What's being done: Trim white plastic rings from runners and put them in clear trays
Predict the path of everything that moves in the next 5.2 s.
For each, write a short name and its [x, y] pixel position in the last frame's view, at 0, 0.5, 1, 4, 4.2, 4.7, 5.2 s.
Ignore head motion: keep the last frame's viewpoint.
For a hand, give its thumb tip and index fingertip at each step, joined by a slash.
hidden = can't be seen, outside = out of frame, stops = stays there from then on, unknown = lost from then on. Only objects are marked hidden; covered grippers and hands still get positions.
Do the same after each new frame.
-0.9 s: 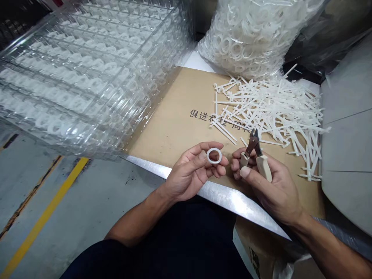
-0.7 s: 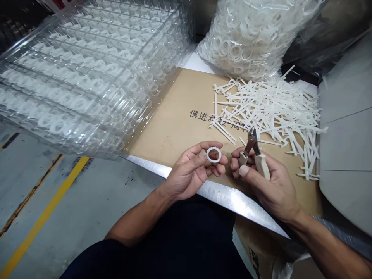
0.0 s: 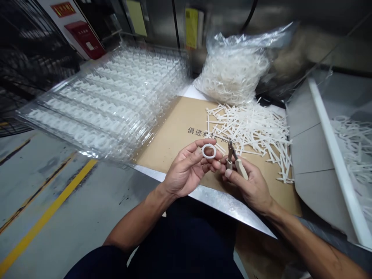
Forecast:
white plastic ring: [209, 151] [239, 109] [259, 61] hidden hidden hidden hidden
cutting pliers with beige handles: [234, 158] [235, 163] [235, 158] hidden hidden [233, 164] [225, 168]
left hand: [207, 150]/[214, 142] [237, 106]/[243, 102] [270, 39]/[258, 62] unknown

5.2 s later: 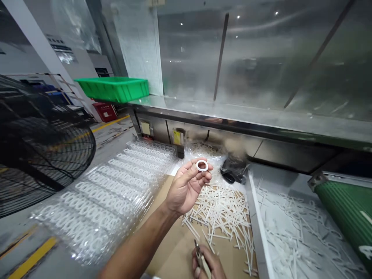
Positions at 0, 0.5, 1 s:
white plastic ring: [202, 166] [200, 48] hidden
cutting pliers with beige handles: [200, 258] outside outside
right hand: [193, 268]/[191, 260] outside outside

